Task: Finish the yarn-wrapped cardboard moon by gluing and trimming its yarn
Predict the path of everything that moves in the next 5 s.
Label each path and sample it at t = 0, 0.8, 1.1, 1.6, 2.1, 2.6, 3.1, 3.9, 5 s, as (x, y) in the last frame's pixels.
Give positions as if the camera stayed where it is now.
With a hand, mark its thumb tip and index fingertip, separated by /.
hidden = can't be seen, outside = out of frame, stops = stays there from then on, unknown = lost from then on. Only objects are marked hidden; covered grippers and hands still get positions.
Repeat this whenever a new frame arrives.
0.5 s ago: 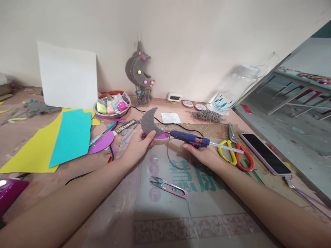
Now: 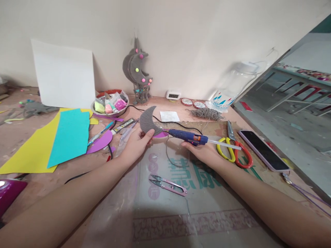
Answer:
yarn-wrapped purple cardboard moon: (148, 123) (149, 123) (149, 123) (149, 124) (150, 124) (151, 125) (156, 129) (160, 136) (153, 140)
blue hot glue gun: (189, 138) (189, 136) (207, 122) (183, 109) (184, 110) stops
loose gray yarn strand: (170, 160) (170, 160) (170, 160) (170, 160) (170, 160) (173, 160) (183, 141) (182, 143) (176, 148)
left hand: (156, 130)/(152, 135) (157, 131)/(153, 135) (156, 130)/(153, 135) (156, 130)/(154, 134) (156, 130)/(155, 133) (157, 132)/(154, 136) (160, 136)/(156, 140) (162, 138)/(156, 144) (158, 136)/(158, 144)
right hand: (180, 142)/(180, 138) (182, 140)/(183, 138) (198, 126)/(194, 133) (182, 112)/(185, 113) (191, 123)/(193, 112) (171, 146)/(177, 142) (181, 138)/(180, 136) (183, 138)/(182, 139) (177, 151)/(173, 149)

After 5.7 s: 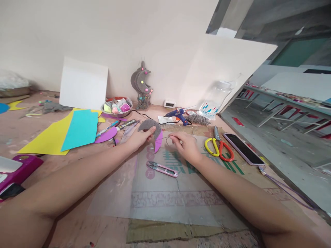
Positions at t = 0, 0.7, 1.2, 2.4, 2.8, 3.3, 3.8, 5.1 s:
blue hot glue gun: (177, 114) (177, 114) (175, 114) (176, 136) (174, 136) (174, 136) (176, 134) (181, 130)
left hand: (157, 127)/(153, 134) (154, 125)/(153, 132) (154, 125)/(152, 132) (151, 123)/(150, 132) (152, 123)/(150, 130) stops
right hand: (171, 139)/(168, 139) (190, 123)/(190, 119) (174, 119)/(178, 117) (172, 141)/(173, 142) (170, 141)/(171, 140) (170, 141)/(172, 140) (172, 139)/(173, 139) (175, 134)/(177, 133)

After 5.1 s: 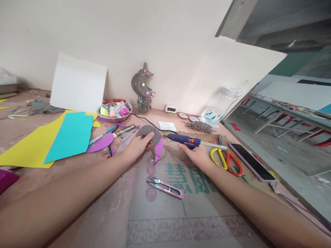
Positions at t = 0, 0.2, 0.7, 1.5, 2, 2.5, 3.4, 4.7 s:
yarn-wrapped purple cardboard moon: (154, 134) (153, 134) (153, 135) (154, 135) (154, 136) (154, 135) (156, 138) (159, 142)
blue hot glue gun: (185, 141) (187, 139) (189, 136) (180, 120) stops
left hand: (155, 133)/(152, 140) (153, 132)/(151, 140) (154, 132)/(152, 139) (155, 133)/(153, 141) (155, 133)/(153, 140) (154, 133)/(152, 142) (157, 135)/(152, 145) (159, 139)/(151, 151)
right hand: (179, 143)/(180, 143) (181, 141)/(182, 147) (186, 138)/(180, 142) (180, 121)/(180, 123) (182, 129)/(184, 125) (164, 157)/(169, 152) (169, 144)/(169, 146) (169, 143)/(168, 144)

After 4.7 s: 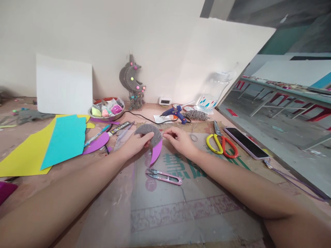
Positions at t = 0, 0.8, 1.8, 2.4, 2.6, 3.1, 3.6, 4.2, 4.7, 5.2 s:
yarn-wrapped purple cardboard moon: (154, 135) (155, 135) (156, 133) (159, 132) (160, 129) (160, 131) (159, 132) (158, 133) (153, 130) (154, 132)
loose gray yarn strand: (165, 134) (165, 134) (193, 139) (193, 139) (193, 139) (193, 139) (193, 139) (193, 139) (163, 133) (164, 134)
left hand: (154, 132)/(147, 145) (154, 132)/(149, 144) (159, 135)/(151, 144) (157, 134)/(154, 144) (159, 137)/(154, 145) (152, 129)/(154, 136) (159, 140)/(153, 148) (160, 139)/(154, 146) (154, 131)/(149, 141) (156, 134)/(150, 143)

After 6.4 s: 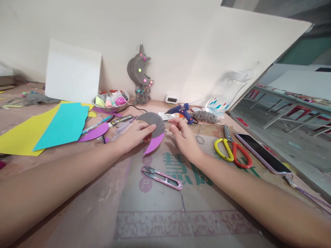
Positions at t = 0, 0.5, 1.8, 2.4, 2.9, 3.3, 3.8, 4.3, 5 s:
yarn-wrapped purple cardboard moon: (157, 126) (155, 125) (161, 131) (160, 130) (161, 130) (161, 129) (160, 132) stops
pink thread snips: (163, 178) (156, 173) (177, 132) (175, 129) (175, 132) stops
loose gray yarn strand: (170, 131) (200, 139) stops
right hand: (172, 126)/(169, 123) (150, 184)/(155, 170) (169, 131)/(168, 135) (171, 128)/(169, 129) (167, 131)/(173, 139) (167, 131)/(170, 138) (166, 131)/(167, 136) stops

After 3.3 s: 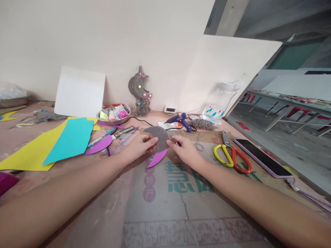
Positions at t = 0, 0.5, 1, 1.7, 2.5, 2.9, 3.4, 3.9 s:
yarn-wrapped purple cardboard moon: (161, 139) (160, 142) (161, 140) (162, 142) (160, 141) (163, 148) (158, 149) (157, 151)
pink thread snips: (174, 140) (173, 140) (174, 141) (175, 141) (173, 141) (173, 147) (182, 146) (175, 154)
left hand: (160, 139)/(156, 147) (160, 140)/(156, 150) (160, 137)/(154, 149) (161, 140)/(155, 150) (161, 142)/(157, 148) (164, 146)/(165, 143) (159, 137)/(157, 144) (161, 138)/(157, 145)
right hand: (167, 141)/(170, 147) (166, 141)/(167, 145) (167, 141)/(168, 144) (167, 140)/(167, 144) (166, 142)/(166, 147) (164, 147)/(161, 150) (177, 149)/(172, 142) (177, 157)/(170, 152)

